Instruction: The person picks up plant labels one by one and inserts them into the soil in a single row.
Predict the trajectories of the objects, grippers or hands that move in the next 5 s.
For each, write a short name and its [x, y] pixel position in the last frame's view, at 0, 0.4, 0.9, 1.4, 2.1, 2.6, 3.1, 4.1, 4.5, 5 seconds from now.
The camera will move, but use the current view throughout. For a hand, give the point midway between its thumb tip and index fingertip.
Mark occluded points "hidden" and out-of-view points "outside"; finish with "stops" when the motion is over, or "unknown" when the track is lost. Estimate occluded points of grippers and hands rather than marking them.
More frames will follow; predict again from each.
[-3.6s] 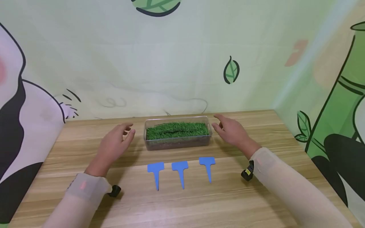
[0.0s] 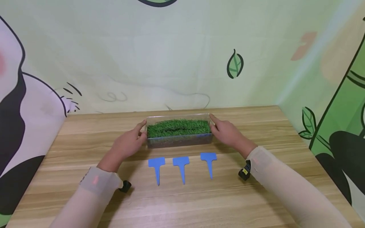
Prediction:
blue T-shaped plant label: [157, 167] [157, 167] [157, 167] [157, 167] [157, 167] [157, 167] [157, 167] [156, 164] [154, 161] [156, 141]
left hand: [148, 124] [148, 123] [148, 123] [147, 123] [144, 145] [161, 155] [163, 161] [160, 159] [158, 152] [155, 136]

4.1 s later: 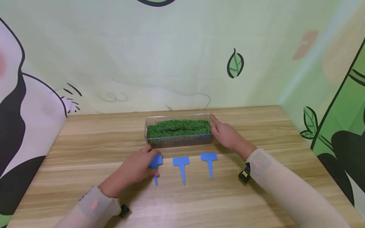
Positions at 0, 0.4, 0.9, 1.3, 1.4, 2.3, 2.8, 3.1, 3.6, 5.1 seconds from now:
blue T-shaped plant label: [156, 165] [155, 162] [156, 141] [157, 130] [157, 129] [159, 124] stops
left hand: [161, 160] [158, 153] [155, 136] [156, 127] [156, 125] [158, 120] [159, 122] [160, 122] [160, 122] [159, 132]

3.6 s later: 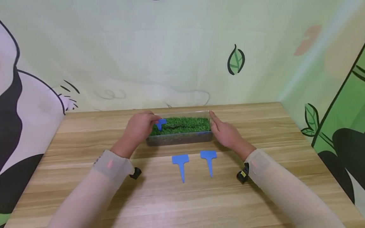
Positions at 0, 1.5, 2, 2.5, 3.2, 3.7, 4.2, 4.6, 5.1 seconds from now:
left hand: [159, 120] [158, 130] [166, 145] [176, 153] [182, 159] stops

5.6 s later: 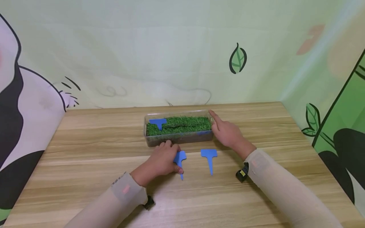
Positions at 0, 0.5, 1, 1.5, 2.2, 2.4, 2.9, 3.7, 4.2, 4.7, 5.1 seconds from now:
blue T-shaped plant label: [180, 161] [179, 160] [179, 160] [179, 160] [182, 150] [181, 140] [179, 127] [177, 118] [176, 119] [178, 121] [179, 122]
left hand: [180, 158] [180, 156] [179, 157] [179, 157] [179, 144] [178, 136] [178, 122] [175, 114] [175, 115] [177, 117] [178, 118]

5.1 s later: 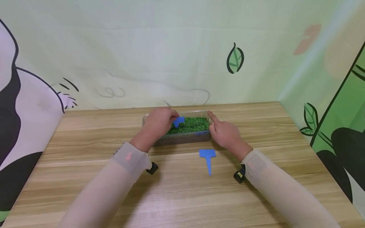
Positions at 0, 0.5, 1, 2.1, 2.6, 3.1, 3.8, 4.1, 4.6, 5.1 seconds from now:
left hand: [176, 118] [175, 119] [175, 117] [190, 135] [194, 147] [204, 153] [207, 157] [207, 157] [204, 158] [203, 154]

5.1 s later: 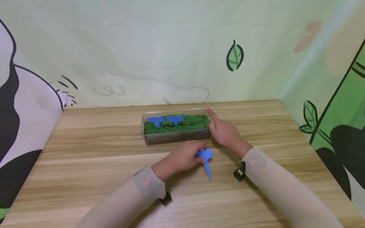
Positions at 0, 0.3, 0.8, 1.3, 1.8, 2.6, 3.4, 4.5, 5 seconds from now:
blue T-shaped plant label: [205, 160] [204, 160] [198, 145] [195, 132] [194, 118] stops
left hand: [203, 152] [200, 150] [194, 140] [191, 128] [190, 118] [192, 117] [193, 116] [193, 118] [184, 119]

